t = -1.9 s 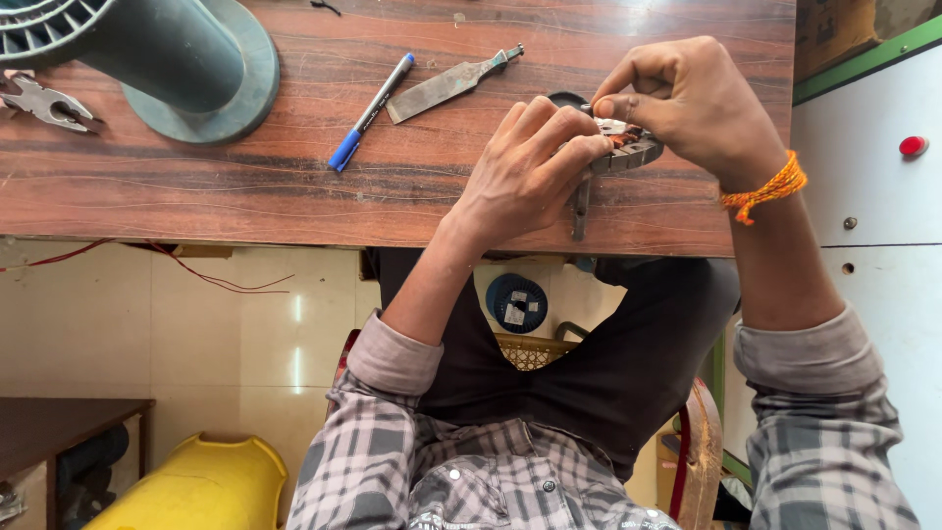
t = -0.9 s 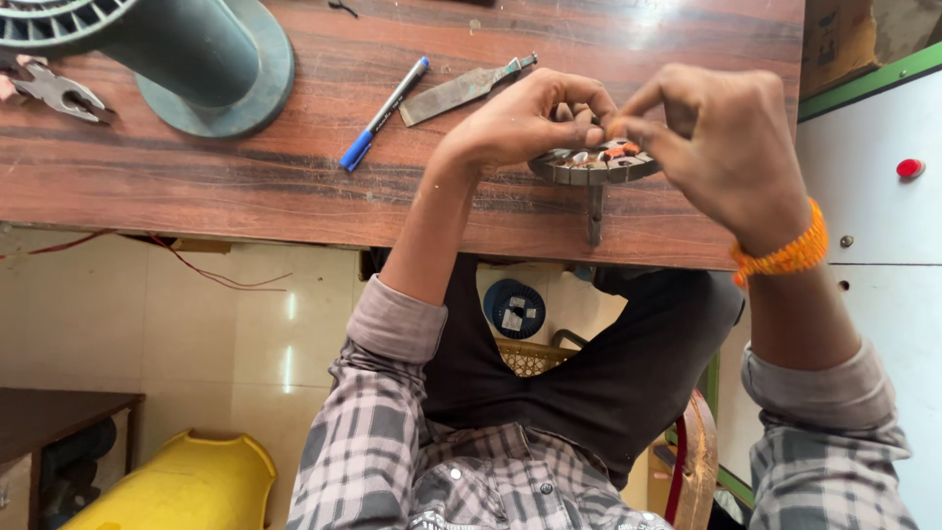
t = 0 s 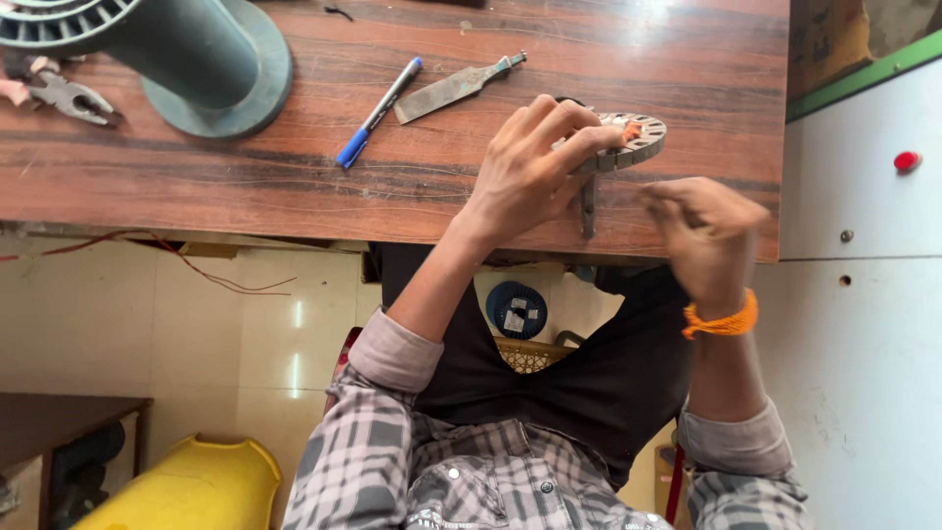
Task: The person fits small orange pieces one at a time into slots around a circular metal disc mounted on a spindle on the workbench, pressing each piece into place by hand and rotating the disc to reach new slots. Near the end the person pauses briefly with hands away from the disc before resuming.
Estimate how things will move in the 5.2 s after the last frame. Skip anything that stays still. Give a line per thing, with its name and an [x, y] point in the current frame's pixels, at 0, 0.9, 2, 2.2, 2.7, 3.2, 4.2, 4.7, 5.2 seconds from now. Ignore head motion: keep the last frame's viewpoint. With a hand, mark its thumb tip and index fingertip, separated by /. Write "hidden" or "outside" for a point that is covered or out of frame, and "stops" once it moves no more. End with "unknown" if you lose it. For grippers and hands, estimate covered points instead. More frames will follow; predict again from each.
left hand: [594, 169]/[623, 130] [584, 176]/[609, 141] [589, 174]/[613, 140] [592, 173]/[617, 139] [591, 175]/[616, 138] [592, 177]/[614, 140] [602, 173]/[586, 145] [606, 172]/[586, 148] [589, 107]/[558, 96]
right hand: [650, 189]/[649, 188] [655, 157]/[663, 153] [642, 124]/[646, 123] [633, 119]/[643, 120] [632, 119]/[639, 119] [644, 118]/[654, 110] [658, 166]/[672, 156] [654, 114]/[669, 111] [592, 94]/[601, 82]

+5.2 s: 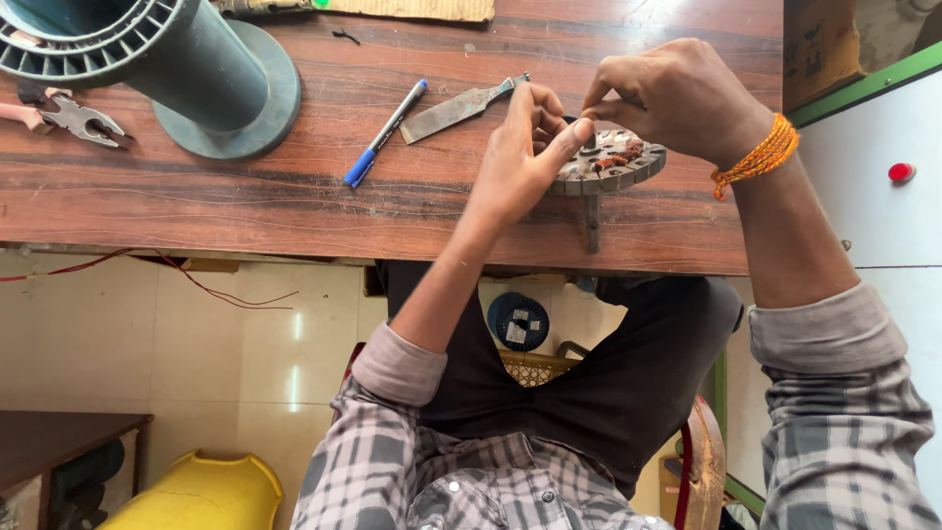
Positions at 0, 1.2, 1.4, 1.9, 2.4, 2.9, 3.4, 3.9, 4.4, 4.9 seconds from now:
slotted metal stator disc with shaft and copper windings: [601, 162] [599, 152] [595, 152] [585, 155] [564, 162] [570, 159] [585, 159] [591, 164] [593, 163] [590, 154]
left hand: [591, 124]/[560, 114] [591, 154]/[603, 145] [592, 155]/[605, 145] [563, 176]/[608, 141] [521, 178]/[571, 145] [549, 174]/[566, 139] [561, 180]/[576, 137] [573, 183]/[581, 153] [565, 184]/[583, 154] [595, 139]/[571, 97]
right hand: [592, 112]/[601, 100] [608, 221]/[609, 216] [589, 224]/[585, 215] [595, 217]/[589, 207] [588, 219]/[586, 214] [599, 212]/[597, 203] [609, 175]/[615, 176] [608, 124]/[610, 124] [597, 118]/[600, 114] [600, 84]/[612, 76]

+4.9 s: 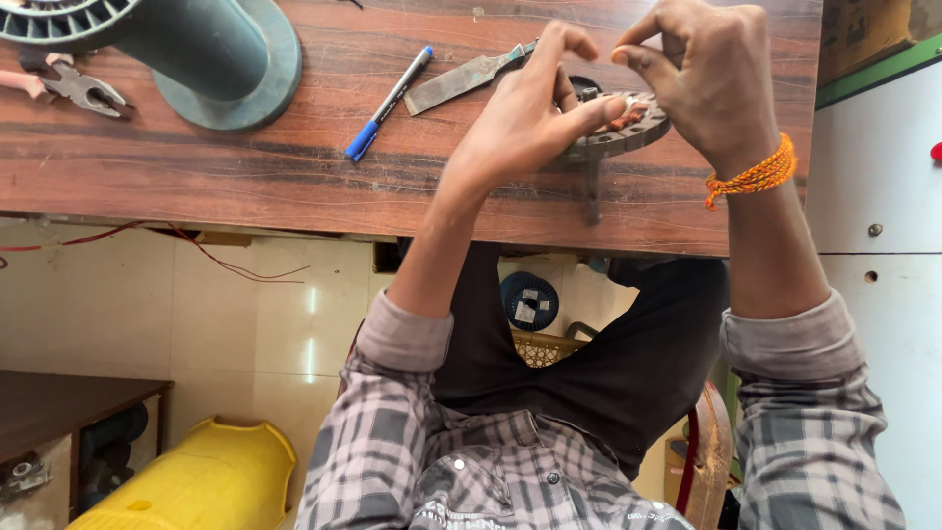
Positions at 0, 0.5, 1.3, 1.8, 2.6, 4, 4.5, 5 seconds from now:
left hand: [610, 112]/[587, 66] [601, 122]/[601, 114] [621, 149]/[648, 101] [593, 134]/[624, 102] [610, 144]/[605, 96] [602, 100]/[608, 105] [602, 89]/[609, 105] [618, 142]/[639, 103]
right hand: [618, 51]/[631, 42] [621, 139]/[629, 119] [656, 171]/[649, 170] [646, 164]/[655, 159] [670, 85]/[678, 81] [593, 163]/[595, 154] [604, 180]/[599, 168] [668, 167]/[670, 166]

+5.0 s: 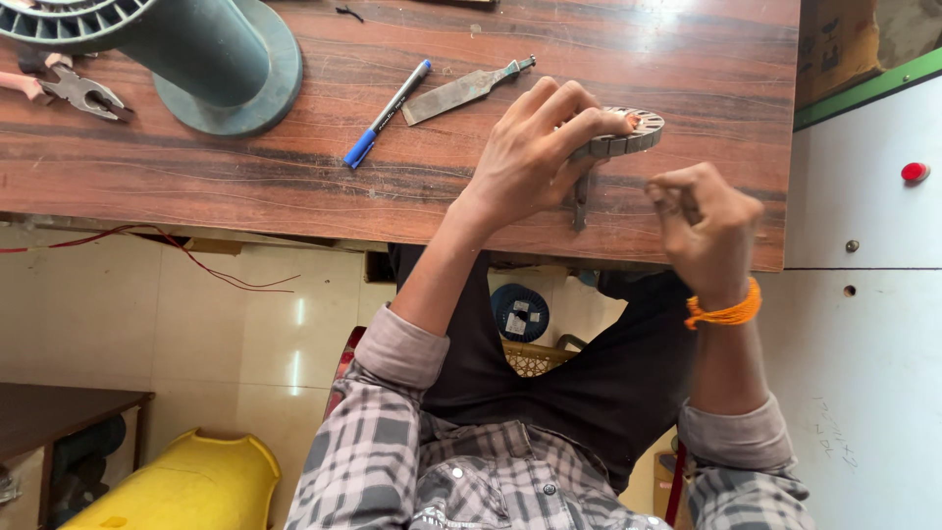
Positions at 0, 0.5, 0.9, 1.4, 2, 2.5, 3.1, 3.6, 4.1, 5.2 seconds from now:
left hand: [608, 156]/[628, 119] [588, 156]/[609, 109] [596, 158]/[611, 80] [593, 158]/[609, 73] [594, 159]/[614, 71] [626, 100]/outside [590, 122]/[599, 127] [613, 167]/[622, 105] [576, 159]/[596, 128] [578, 169]/[593, 135]
right hand: [656, 181]/[658, 180] [649, 129]/[655, 125] [652, 118]/[661, 118] [643, 120]/[651, 120] [645, 79]/[652, 79] [617, 64]/[620, 58] [590, 160]/[605, 148] [593, 195]/[591, 185] [655, 177]/[667, 176] [616, 95]/[629, 94]

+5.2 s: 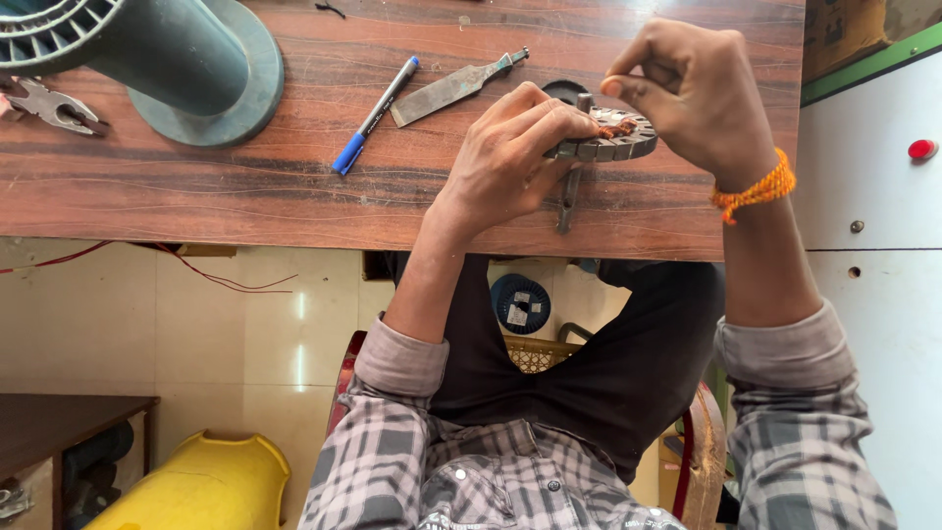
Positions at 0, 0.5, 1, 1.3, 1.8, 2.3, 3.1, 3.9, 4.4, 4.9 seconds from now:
left hand: [576, 162]/[591, 128] [595, 109]/[573, 50] [595, 118]/[602, 112] [596, 128]/[601, 122] [613, 156]/[626, 112] [589, 150]/[610, 112] [611, 165]/[604, 78] [590, 132]/[593, 124] [610, 173]/[615, 99] [572, 154]/[589, 124]
right hand: [614, 84]/[628, 83] [597, 53]/[609, 51] [621, 97]/[635, 85] [588, 184]/[602, 177] [624, 196]/[616, 190] [645, 160]/[661, 160] [597, 77]/[615, 64] [595, 163]/[604, 150] [599, 204]/[592, 193] [650, 166]/[663, 167]

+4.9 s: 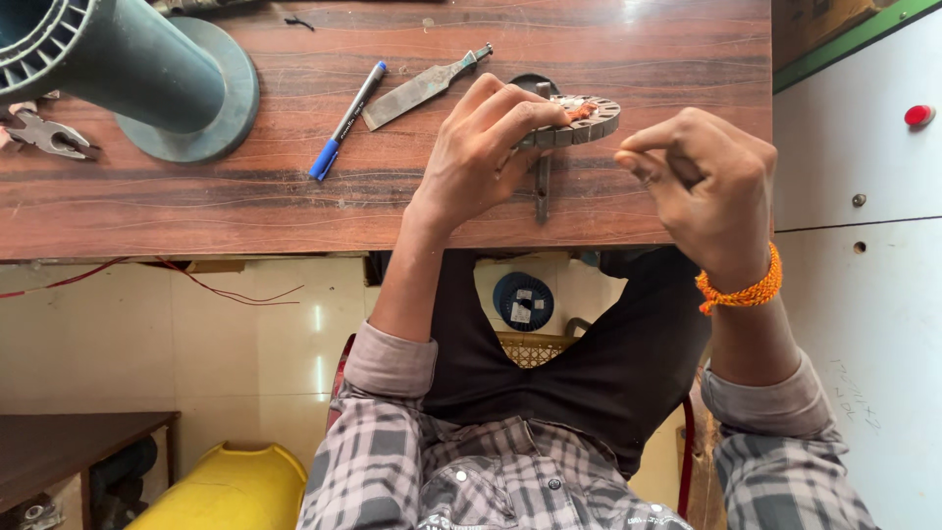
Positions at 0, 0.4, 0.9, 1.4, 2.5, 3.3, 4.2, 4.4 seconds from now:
left hand: [549, 146]/[559, 114] [555, 147]/[568, 115] [556, 147]/[571, 115] [558, 148]/[576, 116] [564, 106]/[566, 112] [572, 161]/[573, 111] [565, 143]/[574, 112] [567, 143]/[574, 113]
right hand: [624, 151]/[636, 151] [601, 105]/[610, 106] [603, 109]/[617, 107] [601, 110]/[614, 107] [567, 110]/[582, 95] [584, 202]/[575, 199] [607, 108]/[626, 116] [613, 131]/[632, 136]

